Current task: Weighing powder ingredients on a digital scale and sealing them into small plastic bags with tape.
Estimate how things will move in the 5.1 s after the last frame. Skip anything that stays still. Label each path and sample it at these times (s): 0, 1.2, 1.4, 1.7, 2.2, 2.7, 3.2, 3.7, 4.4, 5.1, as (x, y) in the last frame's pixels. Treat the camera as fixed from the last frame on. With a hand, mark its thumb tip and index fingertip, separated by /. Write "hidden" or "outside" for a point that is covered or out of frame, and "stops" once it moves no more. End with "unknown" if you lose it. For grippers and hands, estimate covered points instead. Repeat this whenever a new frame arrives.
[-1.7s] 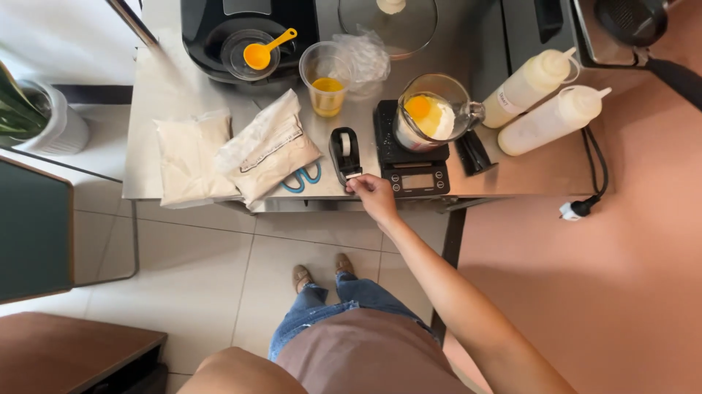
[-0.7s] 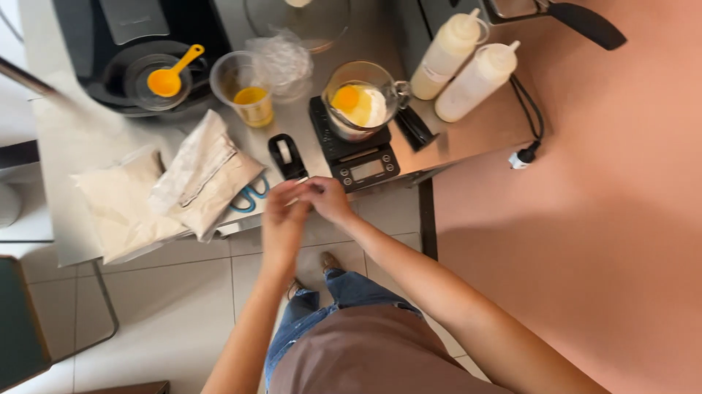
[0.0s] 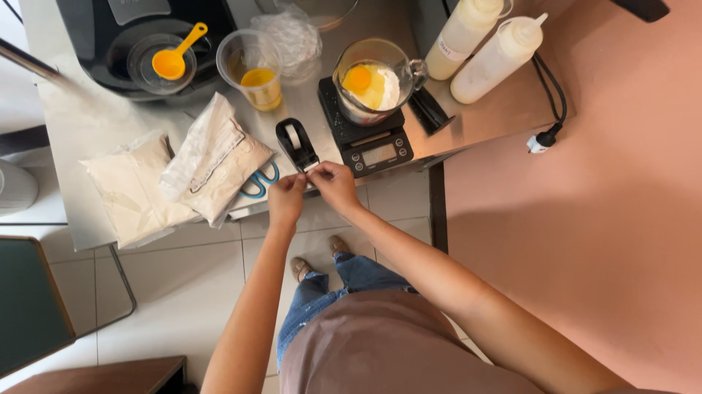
printed plastic bag of white powder: (216, 161) (216, 161) (216, 161) (216, 161) (216, 161) (244, 201) (235, 206) (232, 212) stops
left hand: (302, 176)/(304, 176) (302, 179)/(303, 177) (299, 178)/(301, 175) (297, 180)/(299, 177) (125, 188)/(117, 176) (200, 166)/(186, 170) (180, 183)/(182, 167) (176, 199)/(184, 174) (176, 182)/(181, 174) (180, 190)/(180, 184)
right hand: (308, 175)/(306, 175) (309, 173)/(305, 172) (311, 171)/(307, 172) (308, 194)/(306, 193) (245, 207)/(239, 201) (202, 166)/(194, 158) (188, 169)/(183, 165) (180, 187)/(181, 179) (193, 192)/(203, 187) (162, 170)/(141, 151)

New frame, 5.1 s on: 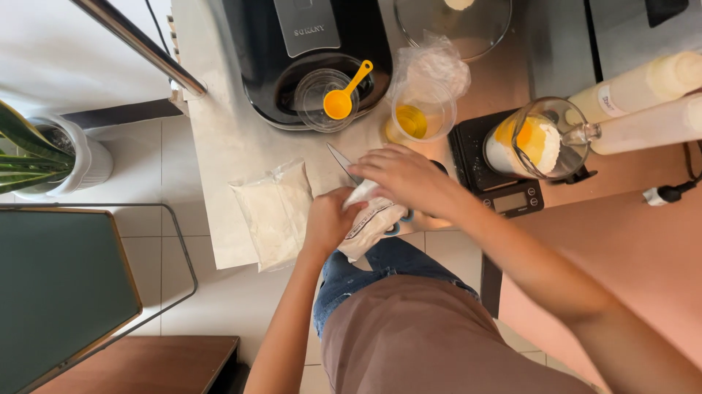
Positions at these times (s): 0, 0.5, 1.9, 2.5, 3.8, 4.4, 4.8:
left hand: (362, 204)/(359, 196) (379, 202)/(366, 184) (371, 190)/(381, 171) (379, 192)/(376, 175) (381, 197)/(379, 185) (359, 220)/(345, 207) (353, 218)/(340, 192)
right hand: (373, 194)/(359, 171) (377, 186)/(378, 182) (403, 191)/(404, 173) (385, 186)/(385, 176) (389, 199)/(388, 177) (369, 215)/(362, 193) (388, 220)/(377, 206)

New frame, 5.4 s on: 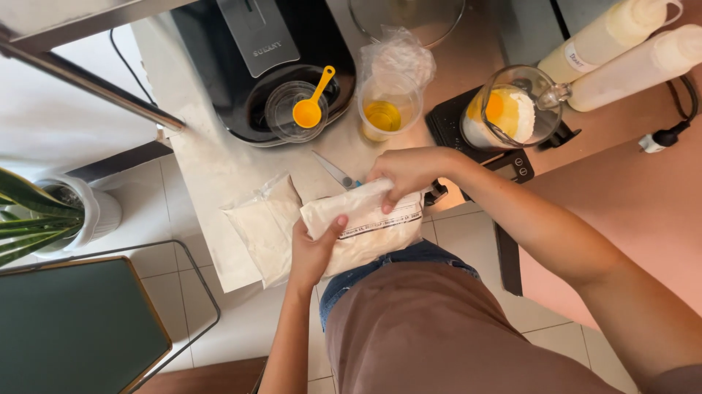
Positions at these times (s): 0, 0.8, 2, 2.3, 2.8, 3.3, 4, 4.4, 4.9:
printed plastic bag of white powder: (363, 225) (377, 227) (350, 183) stops
left hand: (348, 213)/(336, 210) (355, 218)/(346, 202) (416, 194)/(449, 178) (436, 181)/(447, 181) (452, 225)/(460, 209) (462, 209)/(459, 206) (434, 202)/(436, 200) (437, 198)/(438, 196) (457, 211)/(455, 208)
right hand: (390, 218)/(381, 198) (427, 193)/(427, 197) (446, 202)/(445, 209) (510, 302)/(505, 313) (505, 338)/(496, 341) (482, 316)/(482, 319) (473, 306)/(475, 309) (478, 296)/(477, 296) (487, 300)/(485, 301)

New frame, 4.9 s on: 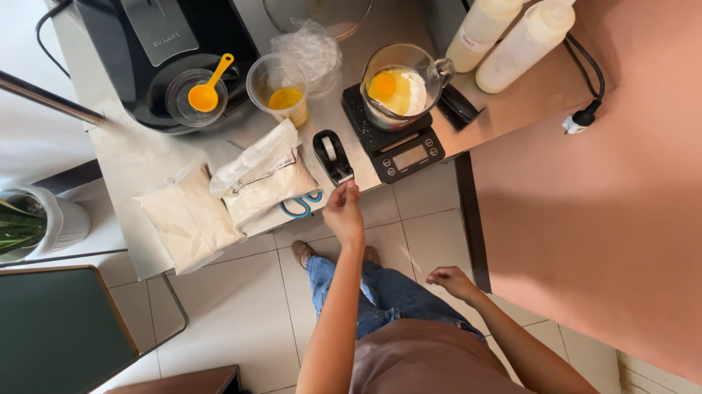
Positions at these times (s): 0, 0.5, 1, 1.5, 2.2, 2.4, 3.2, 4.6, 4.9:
printed plastic bag of white powder: (263, 174) (263, 174) (263, 174) (263, 174) (282, 176) (280, 173) (278, 175) (275, 175) (267, 175)
left hand: (353, 183)/(351, 181) (350, 185)/(354, 189) (342, 210)/(342, 205) (266, 201)/(267, 194) (252, 175)/(250, 154) (253, 175)/(250, 159) (225, 171)/(234, 176) (232, 175)/(239, 166) (225, 170)/(234, 164)
right hand: (427, 279)/(427, 282) (424, 278)/(424, 280) (415, 266)/(414, 268) (275, 212)/(259, 191) (243, 136)/(243, 141) (246, 143)/(246, 146) (247, 173)/(250, 160) (223, 162)/(229, 141) (219, 140)/(217, 121)

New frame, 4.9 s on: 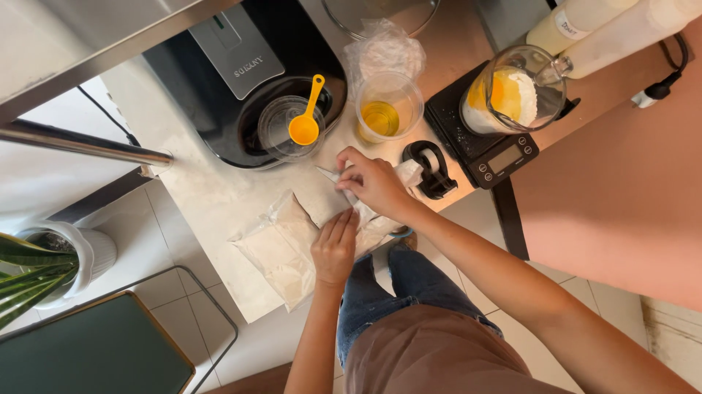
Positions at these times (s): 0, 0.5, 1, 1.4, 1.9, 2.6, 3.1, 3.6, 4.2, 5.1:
printed plastic bag of white powder: (375, 212) (374, 211) (376, 213) (381, 219) (382, 224) (391, 224) (386, 219) (387, 214) (406, 237) (434, 289)
left hand: (351, 219)/(357, 211) (355, 218)/(359, 215) (356, 240)/(349, 220) (349, 244)/(357, 226) (351, 250)/(359, 231) (369, 252)/(371, 249) (364, 247)/(363, 246) (367, 260)/(338, 252) (378, 256)/(383, 268) (389, 281)/(390, 258)
right hand: (339, 186)/(340, 168) (340, 193)/(335, 181) (342, 191)/(336, 181) (344, 190)/(337, 177) (352, 183)/(346, 172) (363, 215)/(355, 210) (351, 224)/(360, 221) (376, 244)/(373, 221) (381, 264)/(370, 234) (434, 261)/(407, 255)

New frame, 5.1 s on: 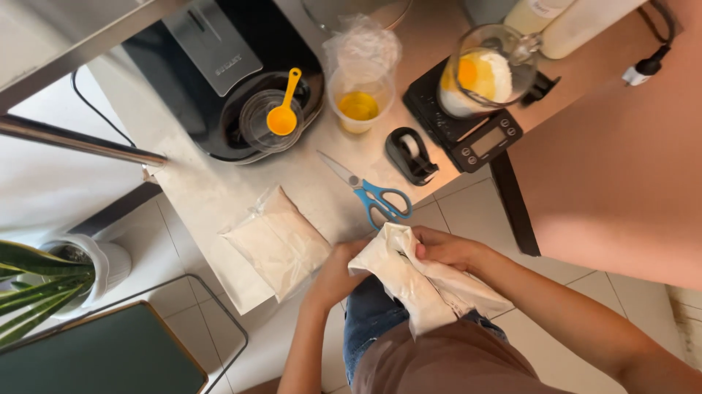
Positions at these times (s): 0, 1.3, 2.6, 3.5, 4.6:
printed plastic bag of white powder: (426, 279) (462, 311) (425, 239) (426, 227) (379, 254)
left hand: (380, 272)/(380, 251) (446, 234)/(480, 262) (388, 263)/(387, 256) (403, 226)/(401, 230) (350, 224)/(364, 212)
right hand: (422, 251)/(400, 250) (461, 290)/(440, 225) (427, 212)/(409, 175) (424, 209)/(428, 150) (421, 207)/(413, 199)

